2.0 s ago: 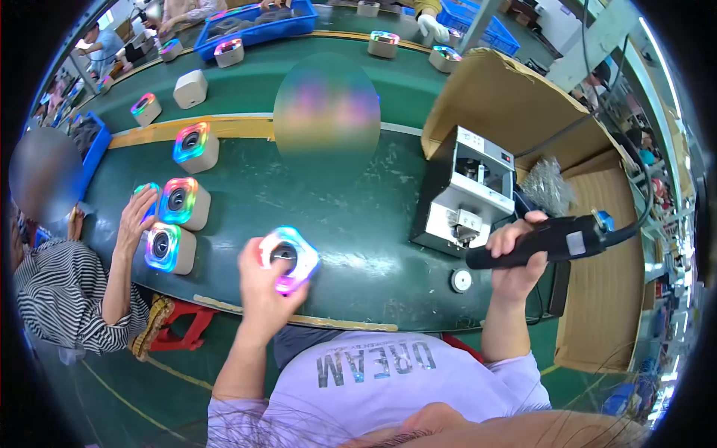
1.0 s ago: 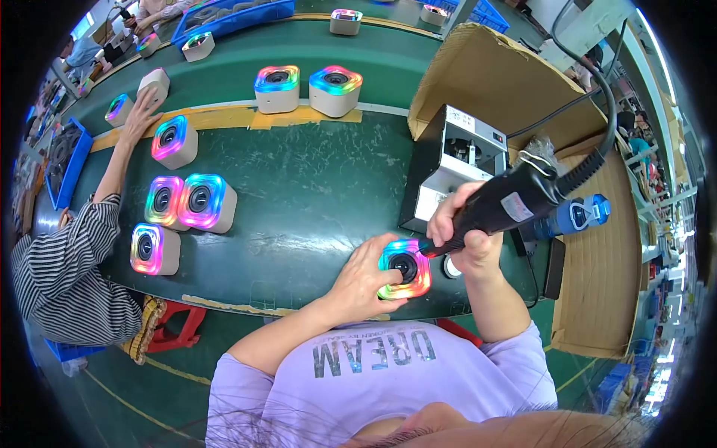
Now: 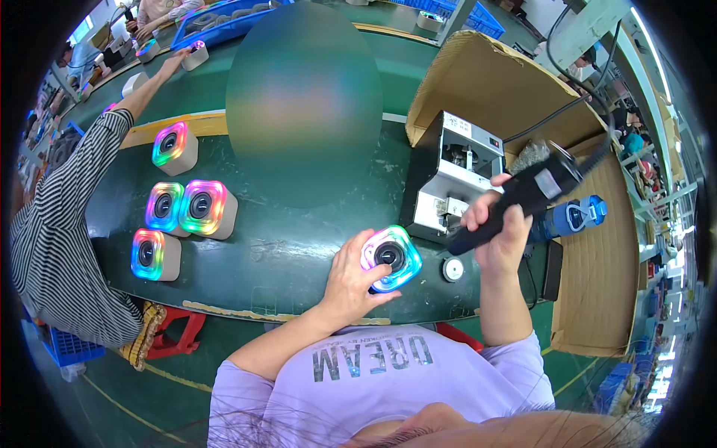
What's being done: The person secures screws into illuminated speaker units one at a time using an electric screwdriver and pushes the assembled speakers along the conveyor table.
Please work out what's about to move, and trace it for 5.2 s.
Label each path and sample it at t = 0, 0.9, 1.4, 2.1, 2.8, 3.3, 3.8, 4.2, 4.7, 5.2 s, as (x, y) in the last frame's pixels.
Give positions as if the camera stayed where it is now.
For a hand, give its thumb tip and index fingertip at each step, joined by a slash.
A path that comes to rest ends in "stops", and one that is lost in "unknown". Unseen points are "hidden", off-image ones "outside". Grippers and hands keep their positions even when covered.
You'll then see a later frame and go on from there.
black electric screwdriver: (518, 204) (540, 204) (528, 231) (495, 260) (468, 246) (546, 209) (524, 215) (489, 211) (527, 186) (522, 241)
white cube speaker with rainbow lights: (390, 259) (394, 263) (386, 252) (387, 249) (253, 64) stops
white cube speaker with rainbow lights: (207, 209) (207, 209) (207, 209) (207, 209) (207, 206) (383, 262) (400, 271) (401, 270) (393, 258) (392, 258)
left hand: (393, 295)/(386, 273) (379, 298)/(381, 268) (387, 284)/(377, 248) (388, 283)/(379, 260) (221, 213)/(201, 207) (379, 295)/(378, 278) (390, 301)/(395, 286) (391, 300)/(395, 286) (392, 292)/(392, 271) (391, 293)/(390, 271)
right hand: (520, 209)/(495, 182) (542, 218)/(524, 172) (544, 253)/(512, 200) (475, 291)/(459, 240) (449, 262)/(440, 227) (544, 224)/(528, 180) (526, 237)/(494, 190) (465, 246)/(447, 202) (518, 194)/(507, 167) (524, 269)/(499, 216)

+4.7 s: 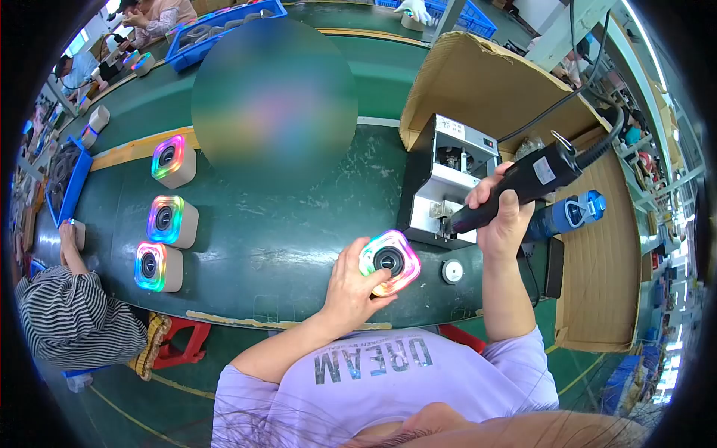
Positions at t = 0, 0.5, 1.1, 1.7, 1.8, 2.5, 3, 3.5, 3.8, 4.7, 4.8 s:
black electric screwdriver: (520, 186) (515, 242) (529, 213) (524, 241) (515, 256) (488, 270) (461, 238) (436, 249) (435, 252) (519, 207) (521, 216)
white cube speaker with rainbow lights: (390, 263) (389, 262) (388, 271) (382, 261) (382, 261) (380, 262) (281, 129) (263, 106) stops
white cube speaker with rainbow lights: (158, 267) (158, 267) (158, 267) (158, 267) (158, 267) (158, 267) (158, 267) (158, 267) (157, 273) (402, 278) (401, 278)
left hand: (391, 296)/(390, 276) (390, 298)/(387, 276) (372, 301)/(377, 273) (388, 290)/(377, 254) (387, 290)/(377, 254) (387, 291)/(374, 269) (293, 152)/(272, 121) (175, 254)/(135, 234) (172, 279)/(137, 261) (391, 307)/(392, 293) (391, 307)/(393, 293)
right hand: (510, 195)/(499, 168) (517, 271)/(491, 218) (529, 229)/(509, 183) (537, 265)/(507, 211) (526, 283)/(498, 226) (468, 303)/(450, 251) (440, 253)/(439, 218) (416, 277)/(409, 230) (414, 279)/(411, 232) (523, 221)/(499, 181) (522, 237)/(494, 192)

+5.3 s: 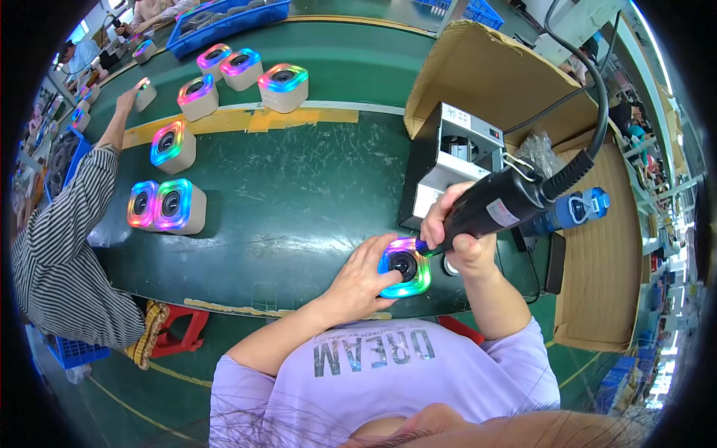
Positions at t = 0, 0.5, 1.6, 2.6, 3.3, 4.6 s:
black electric screwdriver: (487, 209) (521, 178) (542, 196) (499, 244) (448, 247) (528, 213)
white cube speaker with rainbow lights: (403, 267) (392, 249) (393, 258) (377, 245) (301, 108) hidden
white cube speaker with rainbow lights: (179, 206) (179, 206) (179, 206) (179, 206) (179, 206) (399, 261)
left hand: (392, 296)/(395, 280) (390, 283)/(386, 263) (378, 293)/(382, 260) (385, 275)/(373, 251) (263, 165)/(249, 139) (389, 293)/(394, 279)
right hand: (463, 245)/(443, 200) (515, 188)/(502, 161) (547, 207)/(528, 165) (491, 275)/(472, 218) (427, 264)/(431, 220) (530, 237)/(504, 185)

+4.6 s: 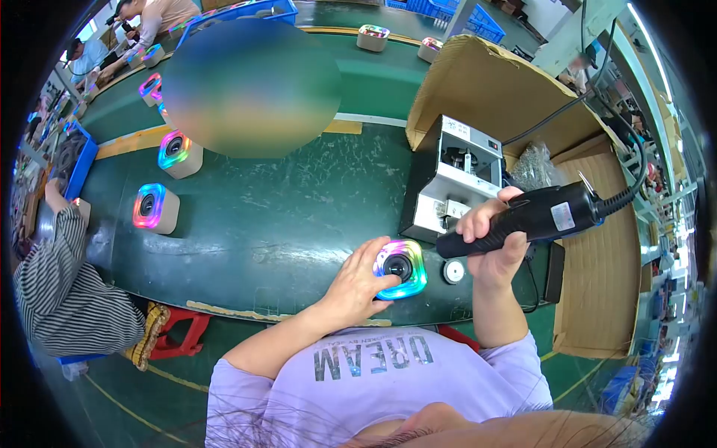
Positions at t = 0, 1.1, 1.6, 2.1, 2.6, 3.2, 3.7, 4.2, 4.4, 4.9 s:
black electric screwdriver: (522, 220) (486, 206) (480, 209) (482, 216) (515, 187) (511, 255) (508, 244) (505, 250) (537, 200) (524, 228)
white cube speaker with rainbow lights: (399, 269) (400, 268) (400, 268) (399, 269) (398, 263) (399, 263) (399, 263) (396, 262) (394, 265) (384, 256)
left hand: (389, 299)/(395, 286) (393, 299)/(397, 281) (393, 299)/(398, 279) (392, 299)/(395, 283) (398, 301)/(396, 275) (395, 301)/(397, 277) (395, 301)/(396, 277) (388, 300)/(392, 270) (373, 298)/(382, 269) (388, 286)/(381, 247)
right hand: (524, 242)/(499, 193) (461, 239)/(442, 191) (455, 242)/(435, 194) (459, 249)/(438, 201) (509, 191)/(500, 167) (505, 282)/(488, 234) (496, 270)/(481, 220) (495, 279)/(474, 229) (540, 206)/(526, 171) (537, 245)/(512, 199)

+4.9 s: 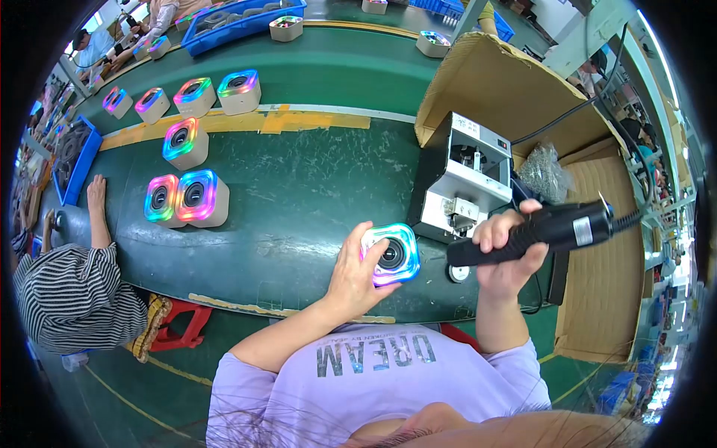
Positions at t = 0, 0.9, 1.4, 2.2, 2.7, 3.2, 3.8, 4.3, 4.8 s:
black electric screwdriver: (534, 233) (502, 246) (470, 252) (526, 205) (504, 220) (500, 224) (532, 207) (509, 253) (549, 204)
white cube speaker with rainbow lights: (390, 254) (390, 258) (291, 119) stops
white cube speaker with rainbow lights: (202, 198) (202, 198) (200, 197) (404, 275) (403, 274) (404, 274) (398, 261) (397, 261) (401, 269)
left hand: (393, 285)/(387, 245) (389, 292)/(382, 270) (213, 204)/(195, 201) (390, 304)/(400, 286) (388, 304)/(399, 286) (388, 304)/(397, 287) (391, 297)/(392, 273) (391, 297)/(392, 274) (380, 307)/(383, 274)
right hand: (547, 252)/(523, 202) (506, 270)/(481, 220) (459, 267)/(455, 226) (518, 211)/(504, 180) (486, 246)/(467, 195) (484, 253)/(461, 200) (533, 215)/(512, 183) (492, 279)/(480, 231) (549, 211)/(536, 173)

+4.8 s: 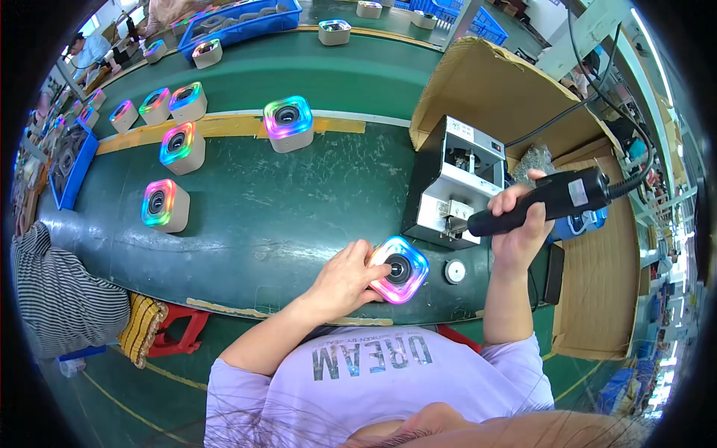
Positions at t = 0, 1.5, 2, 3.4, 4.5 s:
black electric screwdriver: (542, 202) (546, 211) (530, 222) (512, 255) (472, 259)
white cube speaker with rainbow lights: (398, 270) (393, 257) (395, 256) (462, 119) hidden
left hand: (378, 308)/(380, 276) (394, 288)/(385, 255) (395, 288)/(389, 255) (471, 155)/(487, 141) (308, 122)/(293, 100)
right hand: (542, 209)/(529, 172) (552, 219)/(540, 178) (539, 233)/(516, 196) (513, 272)/(494, 233) (452, 283)/(465, 228)

